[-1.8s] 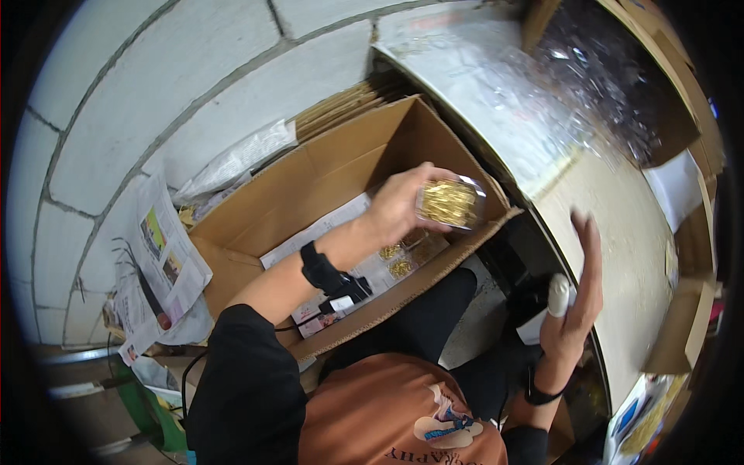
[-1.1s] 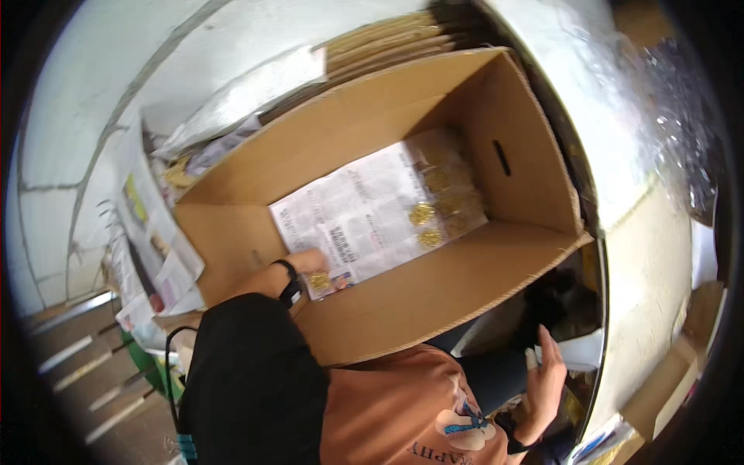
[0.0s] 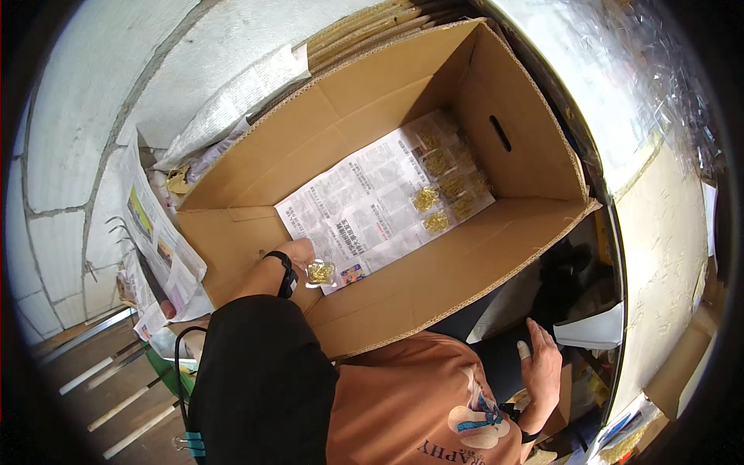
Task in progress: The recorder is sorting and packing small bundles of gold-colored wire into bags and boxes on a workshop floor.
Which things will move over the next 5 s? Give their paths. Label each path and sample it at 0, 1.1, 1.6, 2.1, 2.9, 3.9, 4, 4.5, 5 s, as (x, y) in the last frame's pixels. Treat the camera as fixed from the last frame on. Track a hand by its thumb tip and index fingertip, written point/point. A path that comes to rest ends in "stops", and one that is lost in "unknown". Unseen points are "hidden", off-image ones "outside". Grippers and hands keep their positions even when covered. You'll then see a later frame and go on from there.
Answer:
small clear plastic box: hidden hidden hidden hidden (644, 308) (626, 193) (611, 184) (647, 262) (514, 297)
small clear plastic box: hidden hidden hidden hidden (648, 301) (668, 259) (697, 200) (670, 178) (670, 178)
bunch of gold wire pins: hidden (632, 271) (629, 245) (649, 207) (679, 300) (679, 300) (679, 300) (637, 266) (596, 281)
left hand: (308, 262)/(310, 264) (572, 152)/(577, 134) (662, 233)/(674, 207) (670, 138)/(675, 125) (653, 308)/(661, 281) (637, 192)/(636, 186) (621, 169)/(617, 167) (647, 256)/(655, 238) (527, 283)/(526, 281)
right hand: (525, 345)/(532, 321) (657, 320)/(669, 321) (638, 263)/(659, 249) (635, 226)/(652, 210) (658, 309)/(653, 294) (670, 261)/(677, 244) (692, 216)/(693, 207) (641, 264)/(654, 240) (631, 271)/(645, 252)

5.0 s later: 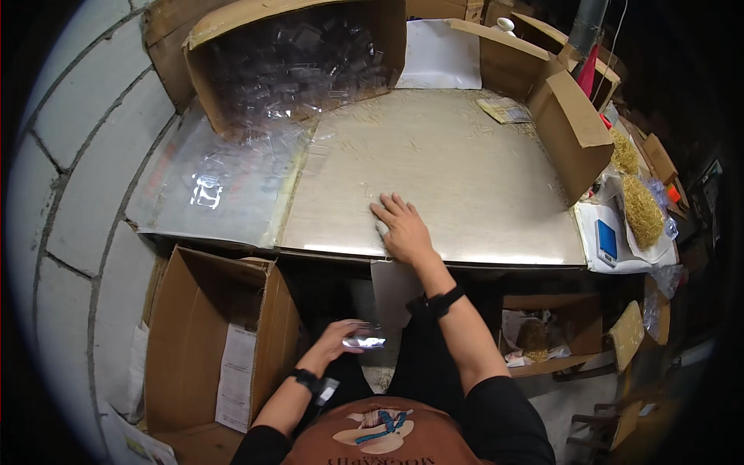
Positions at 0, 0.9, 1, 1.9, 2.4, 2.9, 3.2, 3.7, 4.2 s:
small clear plastic box: (364, 338) (381, 337) (386, 335) (368, 341) (368, 339) (388, 334) (389, 333) (381, 347) (376, 341)
bunch of gold wire pins: (394, 260) (380, 336) (387, 333) (370, 344) (366, 339) (388, 334) (388, 332) (381, 348) (375, 341)
left hand: (355, 324)/(363, 321) (371, 316)/(386, 322) (371, 316)/(386, 322) (353, 329)/(363, 332) (355, 318)/(370, 325) (376, 311)/(390, 316) (374, 310)/(389, 314) (373, 325)/(386, 334) (370, 312)/(387, 326)
right hand: (381, 227)/(375, 205) (404, 348)/(386, 333) (400, 351)/(382, 338) (354, 148)/(358, 130) (431, 219)/(426, 191) (416, 308)/(404, 280) (433, 302)/(414, 274) (432, 342)/(425, 327) (392, 349)/(383, 326)

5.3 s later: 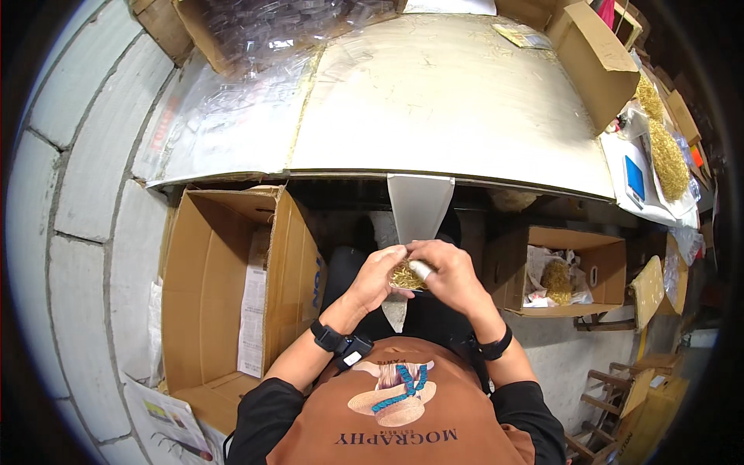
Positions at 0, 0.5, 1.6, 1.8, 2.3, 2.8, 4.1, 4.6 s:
small clear plastic box: (407, 274) (402, 264) (405, 256) (399, 252) (404, 256) (402, 267) (251, 233) (278, 286)
bunch of gold wire pins: (406, 276) (401, 267) (405, 256) (398, 252) (403, 256) (400, 267) (251, 233) (278, 286)
left hand: (402, 250)/(417, 254) (395, 244)/(408, 240) (393, 278)/(404, 237) (397, 267)/(400, 234) (399, 265)/(408, 236) (388, 246)/(406, 239) (222, 221)/(248, 217) (266, 287)/(269, 285)
right hand: (419, 265)/(413, 255) (421, 273)/(414, 257) (429, 259)/(427, 243) (428, 262)/(427, 235) (423, 266)/(418, 250) (420, 270)/(412, 247) (422, 251)/(407, 229) (435, 244)/(417, 218)

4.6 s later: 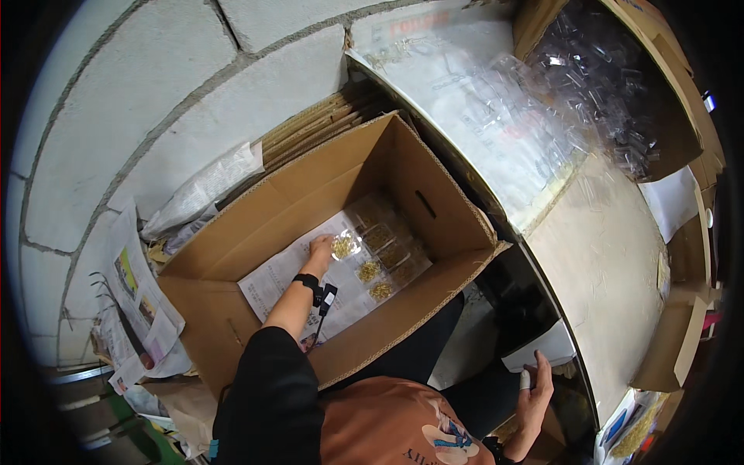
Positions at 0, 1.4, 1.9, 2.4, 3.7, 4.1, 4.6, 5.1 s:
small clear plastic box: hidden (539, 176) (539, 176) (539, 176) (539, 176) (552, 178) (567, 181) (583, 183)
flat yellowish scraper pad: (664, 274) (648, 236) (674, 264) (674, 268) (654, 345) (640, 317) (636, 355) (636, 355)
right hand: (529, 377)/(539, 353) (640, 245)/(646, 235) (671, 277)/(674, 273) (667, 283)/(669, 282) (641, 357)/(651, 341) (629, 341)/(646, 318) (618, 276)/(629, 272) (580, 300)/(602, 291)

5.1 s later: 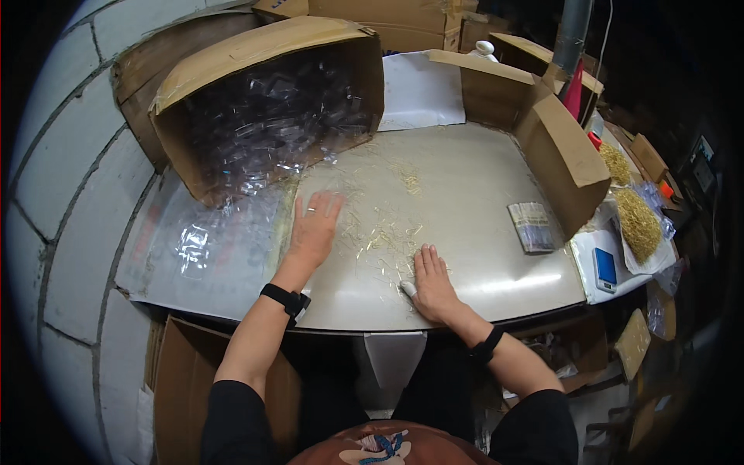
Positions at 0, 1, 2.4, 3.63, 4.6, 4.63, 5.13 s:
small clear plastic box: (316, 210) (378, 389) (386, 395) (398, 386) (373, 390) stops
bunch of gold wire pins: (393, 242) (376, 250) (387, 394) (398, 386) (370, 392) (372, 394) (377, 389)
left hand: (328, 227)/(338, 194) (371, 376)/(382, 375) (377, 384)/(385, 384) (380, 368)/(395, 367) (367, 420)/(370, 379) (369, 419)/(371, 381) (378, 405)/(377, 385)
right hand: (405, 283)/(420, 251) (381, 289)/(382, 260) (372, 279)/(368, 256) (446, 386)/(431, 371) (401, 419)/(397, 404) (401, 419)/(396, 407) (398, 420)/(385, 411)

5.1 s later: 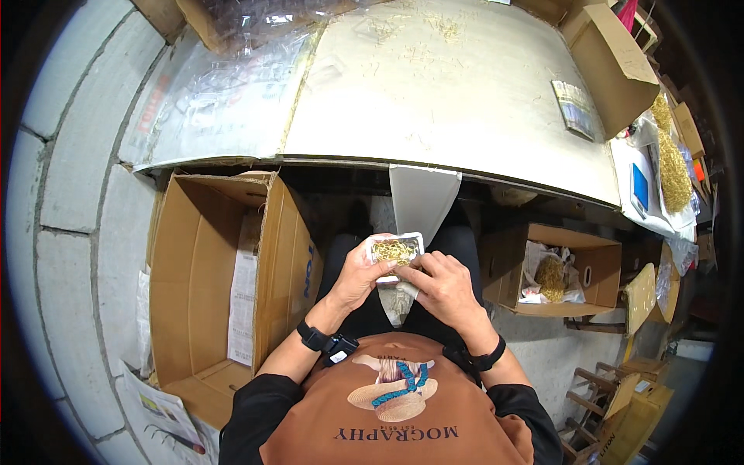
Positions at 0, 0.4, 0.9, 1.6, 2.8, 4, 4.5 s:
small clear plastic box: (395, 252) (395, 264) (389, 262) (407, 257) (414, 259) (253, 215) (253, 269)
bunch of gold wire pins: (394, 250) (393, 265) (387, 262) (407, 257) (412, 259) (253, 215) (253, 269)
left hand: (396, 262)/(396, 239) (384, 251)/(396, 245) (373, 243)/(393, 244) (391, 231)/(406, 234) (395, 239)/(413, 241) (225, 202)/(245, 199) (245, 274)/(247, 270)
right hand: (416, 285)/(404, 269) (418, 285)/(409, 272) (417, 267)/(409, 256) (432, 210)/(419, 182) (427, 288)/(417, 278) (446, 260)/(429, 241) (420, 245)/(403, 230)

